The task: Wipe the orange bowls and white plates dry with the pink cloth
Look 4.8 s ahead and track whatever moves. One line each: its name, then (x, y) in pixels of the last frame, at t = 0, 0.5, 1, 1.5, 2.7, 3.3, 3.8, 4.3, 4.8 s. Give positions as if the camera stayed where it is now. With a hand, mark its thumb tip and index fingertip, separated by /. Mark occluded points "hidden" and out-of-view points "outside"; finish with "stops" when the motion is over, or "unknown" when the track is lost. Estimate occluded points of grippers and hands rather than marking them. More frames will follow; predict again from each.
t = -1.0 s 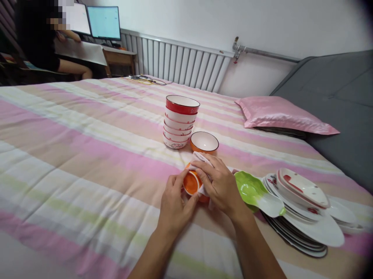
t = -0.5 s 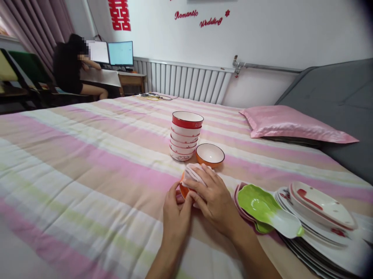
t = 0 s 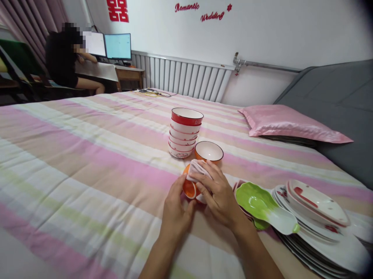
orange bowl: (191, 184) (188, 182) (183, 174) (184, 174) (189, 183) (184, 177) (189, 174) (193, 184) (190, 197)
pink cloth: (198, 171) (196, 171) (189, 171) (194, 172) (198, 171) (198, 177) (205, 174) (213, 189) (209, 209)
left hand: (193, 200)/(188, 175) (191, 194)/(181, 175) (187, 189)/(173, 178) (190, 193)/(173, 178) (195, 195)/(182, 177) (189, 188)/(172, 181) (188, 195)/(175, 176) (195, 196)/(183, 178) (192, 198)/(182, 182)
right hand: (199, 183)/(189, 174) (196, 185)/(186, 175) (192, 189)/(180, 180) (198, 185)/(186, 179) (198, 187)/(190, 177) (201, 190)/(195, 186) (206, 179)/(208, 176) (211, 180)/(214, 179) (204, 188)/(205, 185)

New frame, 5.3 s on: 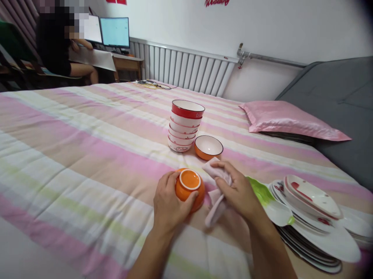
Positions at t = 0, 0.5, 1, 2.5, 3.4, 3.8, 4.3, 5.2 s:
pink cloth: (217, 186) (199, 177) (196, 180) (202, 178) (200, 176) (190, 177) (198, 175) (197, 171)
right hand: (217, 178)/(211, 166) (197, 180)/(188, 174) (201, 188)/(188, 186) (205, 184)/(195, 179) (202, 181)/(193, 176) (194, 185)/(182, 178) (199, 181)/(191, 176) (206, 178)/(206, 157)

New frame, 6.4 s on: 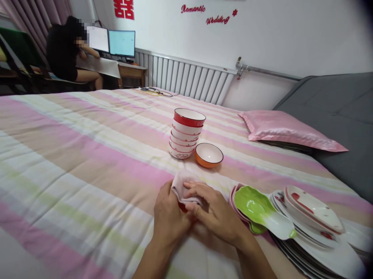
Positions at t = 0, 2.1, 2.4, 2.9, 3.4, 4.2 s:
orange bowl: (184, 207) hidden (190, 195) (187, 191) (194, 209) (204, 210)
pink cloth: (184, 188) (190, 182) (197, 177) (194, 178) (190, 184) (200, 185)
right hand: (187, 205)/(184, 201) (193, 188)/(187, 174) (198, 181)/(192, 171) (199, 191)/(189, 171) (197, 193)/(186, 174) (200, 186)/(189, 184)

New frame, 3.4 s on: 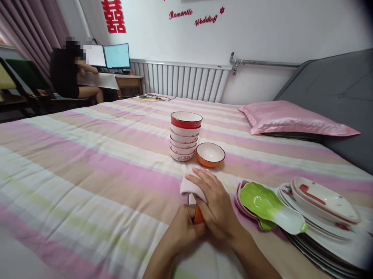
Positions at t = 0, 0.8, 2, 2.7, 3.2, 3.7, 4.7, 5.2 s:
orange bowl: (197, 211) (206, 212) (201, 215) (195, 208) (204, 210) (204, 212) (197, 198) (199, 200)
pink cloth: (191, 186) (200, 187) (210, 203) (220, 212) (217, 203) (205, 194) (218, 206) (214, 208)
left hand: (212, 230)/(207, 235) (223, 232)/(220, 223) (206, 229)/(215, 229) (187, 201)/(191, 203) unknown
right hand: (198, 195)/(186, 177) (201, 188)/(189, 187) (201, 182)/(194, 189) (204, 173)/(197, 181) (208, 182)/(210, 188) (198, 185)/(199, 186) (213, 174)/(205, 177) (212, 178)/(206, 181)

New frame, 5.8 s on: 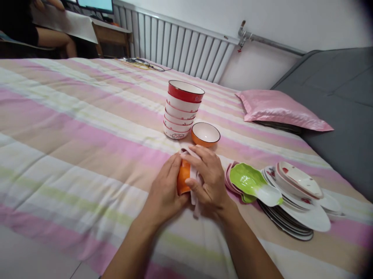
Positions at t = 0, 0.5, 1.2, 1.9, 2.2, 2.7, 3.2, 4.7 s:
orange bowl: (185, 176) (181, 176) (185, 172) (183, 176) (183, 173) (177, 169) (173, 173) (180, 175)
pink cloth: (194, 174) (190, 171) (199, 178) (190, 180) (195, 179) (196, 178) (186, 183) (193, 175)
left hand: (187, 188)/(185, 154) (186, 187)/(182, 154) (188, 185)/(178, 153) (185, 183)/(186, 157) (187, 186)/(178, 156) (180, 182)/(163, 154) (178, 187)/(167, 150) (182, 186)/(178, 154)
right hand: (187, 177)/(183, 154) (187, 169)/(179, 153) (203, 159)/(193, 147) (191, 166)/(183, 151) (199, 160)/(188, 148) (200, 157)/(191, 147) (185, 172)/(182, 149) (184, 174)/(181, 155)

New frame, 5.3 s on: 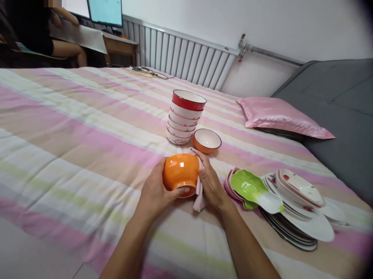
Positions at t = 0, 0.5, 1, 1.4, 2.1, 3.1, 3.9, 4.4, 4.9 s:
orange bowl: (181, 174) (182, 183) (183, 178) (182, 177) (180, 176) (179, 175) (178, 173) (177, 177) (177, 173)
pink cloth: (200, 182) (188, 183) (196, 179) (197, 176) (194, 176) (200, 174) (196, 172) (188, 174) (194, 171)
left hand: (188, 186)/(172, 159) (181, 186)/(186, 161) (187, 191)/(177, 160) (187, 192)/(175, 160) (186, 189)/(173, 160) (187, 187)/(171, 160) (184, 186)/(166, 158) (179, 190)/(173, 160) (184, 184)/(169, 160)
right hand: (200, 169)/(195, 151) (180, 182)/(180, 160) (189, 178)/(187, 157) (197, 186)/(196, 164) (189, 187)/(190, 157) (196, 177)/(193, 154) (192, 175)/(191, 150) (182, 183)/(181, 158) (189, 175)/(191, 151)

